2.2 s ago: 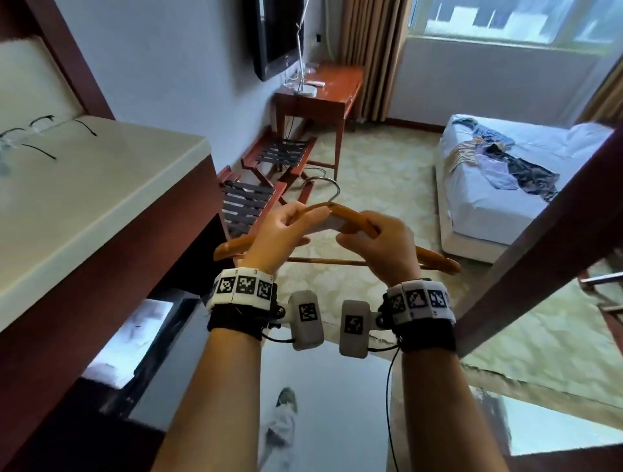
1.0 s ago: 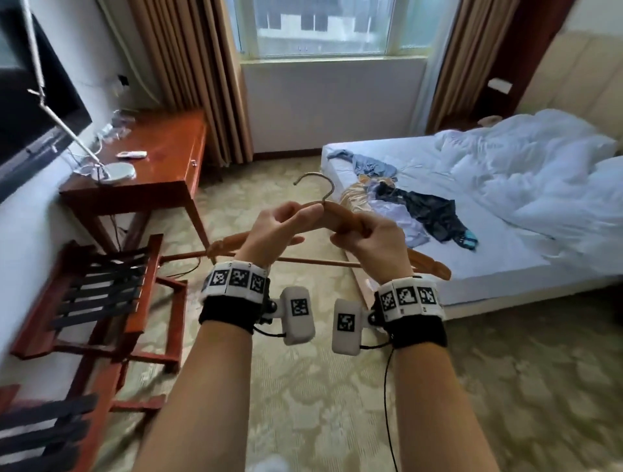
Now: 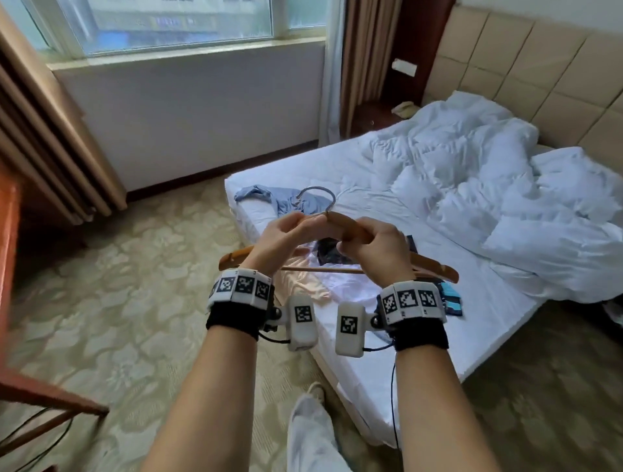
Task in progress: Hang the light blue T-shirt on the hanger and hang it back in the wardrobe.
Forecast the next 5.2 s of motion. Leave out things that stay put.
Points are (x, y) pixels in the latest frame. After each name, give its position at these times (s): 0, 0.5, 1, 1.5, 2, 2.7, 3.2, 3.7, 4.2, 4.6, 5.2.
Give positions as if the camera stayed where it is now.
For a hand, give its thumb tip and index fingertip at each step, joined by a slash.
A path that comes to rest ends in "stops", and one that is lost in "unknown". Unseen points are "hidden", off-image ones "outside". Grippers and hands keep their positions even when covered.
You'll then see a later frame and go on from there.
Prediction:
wooden hanger: (333, 227) (328, 136) (297, 119) (290, 148) (305, 167) (304, 174) (307, 152) (328, 110) (345, 66) (344, 45) (340, 4)
light blue T-shirt: (290, 200) (290, 200) (290, 200) (290, 200) (290, 200) (288, 199) (294, 174) (298, 109) (307, 96) (316, 72) (314, 82)
left hand: (325, 218)/(319, 227) (324, 124)/(321, 136) (294, 110)/(292, 123) (265, 153)/(265, 154) (277, 187)/(274, 195) (273, 186)/(272, 190) (285, 153)/(285, 158) (294, 92)/(301, 84) (309, 39)/(316, 32) (322, 12)/(327, 5) (335, 26)/(332, 36)
right hand: (338, 245)/(341, 236) (332, 151)/(333, 144) (294, 127)/(296, 126) (289, 152)/(289, 151) (302, 168)/(304, 170) (301, 178)/(302, 175) (305, 158)/(304, 156) (325, 116)/(324, 112) (338, 72)/(342, 68) (330, 58)/(337, 55) (334, 12)/(341, 4)

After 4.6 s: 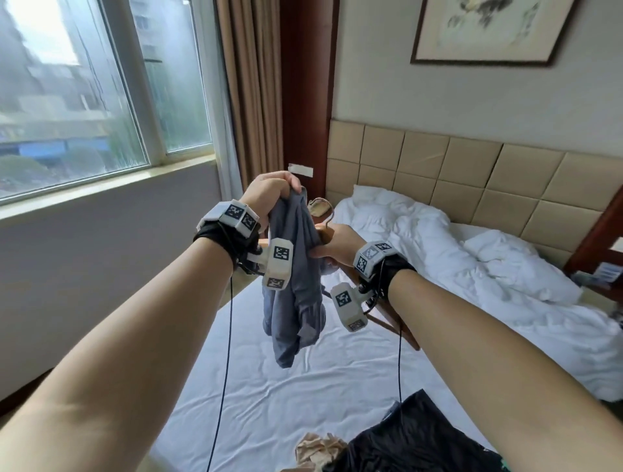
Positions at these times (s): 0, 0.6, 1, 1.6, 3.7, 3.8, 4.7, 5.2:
wooden hanger: (325, 235) (304, 182) (327, 183) (332, 196) (367, 187) (368, 191) (348, 200) (334, 198)
light blue T-shirt: (295, 287) (284, 288) (299, 282) (289, 265) hidden (294, 280) (268, 294) (307, 297)
left hand: (283, 202)/(296, 195) (312, 219)/(299, 221) (303, 192)/(297, 203) (295, 181)/(289, 192) unknown
right hand: (308, 257)/(316, 248) (297, 194)/(302, 180) (309, 201)/(326, 182) (323, 213)/(328, 205) (376, 165)/(368, 192) (380, 172)/(371, 195) (351, 177)/(350, 204) (328, 217)/(330, 196)

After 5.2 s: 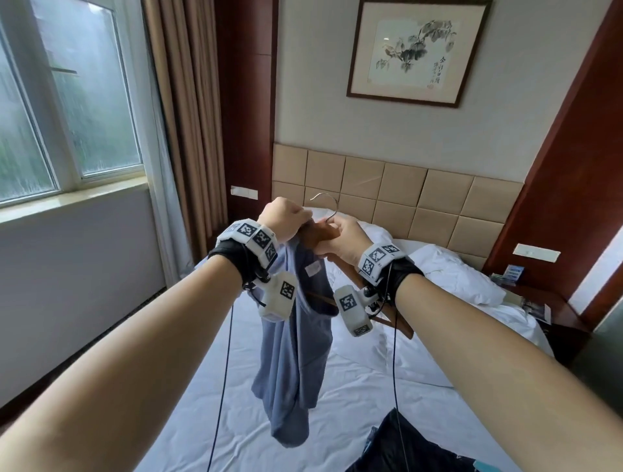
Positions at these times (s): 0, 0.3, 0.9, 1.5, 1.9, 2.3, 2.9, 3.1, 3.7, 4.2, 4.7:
wooden hanger: (321, 234) (331, 231) (333, 238) (327, 226) (324, 230) (313, 218) (315, 211) (315, 217) (349, 239) (448, 280) (544, 340)
light blue T-shirt: (295, 341) (286, 331) (286, 324) (289, 319) (285, 307) (291, 309) (297, 309) (300, 306) (326, 329) (420, 392) outside
left hand: (308, 213)/(310, 224) (318, 204)/(326, 217) (354, 223)/(321, 228) (340, 209)/(324, 222) (341, 217)/(329, 221) (322, 201)/(306, 210) (318, 193)/(302, 200) (322, 199)/(304, 208) (355, 224)/(328, 231) (472, 260)/(423, 265) (559, 308)/(514, 329)
right hand: (317, 254)/(317, 232) (319, 250)/(324, 242) (323, 243)/(327, 221) (342, 232)/(324, 225) (344, 250)/(344, 244) (371, 260)/(370, 260) (398, 280)/(406, 280) (396, 273)/(399, 274) (395, 263)/(390, 265) (449, 305)/(450, 295) (550, 372)/(551, 359)

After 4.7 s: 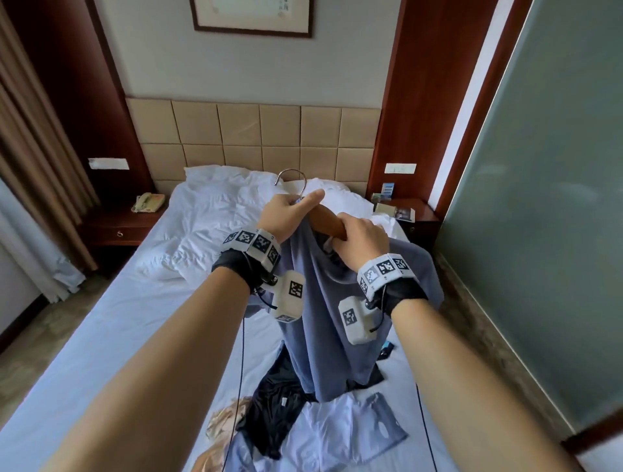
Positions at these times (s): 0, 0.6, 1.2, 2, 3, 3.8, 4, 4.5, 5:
wooden hanger: (321, 218) (332, 233) (299, 224) (274, 215) (186, 209) (195, 212) (199, 216) (204, 220) (203, 220)
light blue T-shirt: (328, 316) (315, 347) (258, 315) (223, 305) (197, 298) (196, 301) (196, 307) stops
left hand: (321, 190)/(295, 215) (268, 242)/(267, 261) (184, 244)/(184, 260) (152, 245)/(154, 253) (169, 207)/(171, 227) (178, 208)/(180, 228) (184, 213)/(188, 232) (191, 219)/(192, 236) (188, 220)/(187, 238)
right hand: (332, 241)/(334, 232) (350, 248)/(359, 254) (314, 241)/(318, 242) (288, 234)/(292, 236) (255, 223)/(256, 242) (256, 228)/(252, 231) (226, 237)/(221, 237) (218, 259)/(214, 261) (216, 267)/(211, 266)

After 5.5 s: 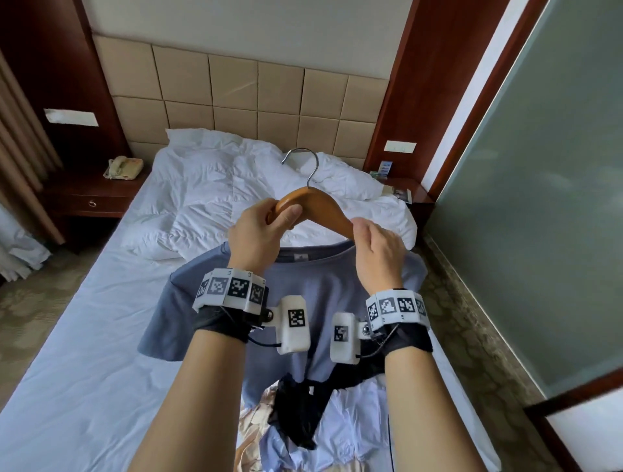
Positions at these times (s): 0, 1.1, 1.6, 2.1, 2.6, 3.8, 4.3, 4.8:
wooden hanger: (311, 204) outside outside outside hidden hidden hidden hidden
light blue T-shirt: (302, 316) (537, 391) outside outside outside outside outside outside
left hand: (297, 203)/(287, 223) outside/(594, 285) outside outside outside outside outside unknown
right hand: (362, 226)/(351, 228) outside outside outside unknown

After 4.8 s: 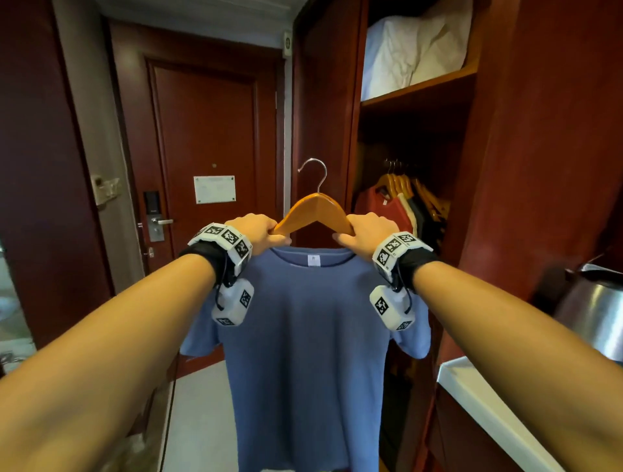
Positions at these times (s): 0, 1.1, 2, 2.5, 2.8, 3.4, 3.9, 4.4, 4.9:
wooden hanger: (317, 209) (399, 201) (453, 220) (455, 222) (452, 216) (437, 203) (445, 206) (437, 188) (421, 175)
light blue T-shirt: (309, 355) (379, 270) (433, 274) (448, 273) (451, 270) (436, 260) (445, 263) (435, 253) (431, 236)
left hand: (291, 239)/(274, 246) (382, 221)/(370, 222) (431, 214)/(429, 213) (424, 215)/(419, 215) (422, 216)/(417, 216) (417, 210)/(416, 213) (420, 209)/(429, 209) (420, 200)/(420, 203) (409, 171)/(410, 174)
right hand: (334, 233)/(347, 236) (415, 215)/(415, 209) (467, 228)/(466, 225) (466, 227)/(470, 224) (463, 223)/(470, 219) (447, 213)/(450, 210) (454, 215)/(460, 212) (439, 198)/(451, 194) (425, 182)/(433, 178)

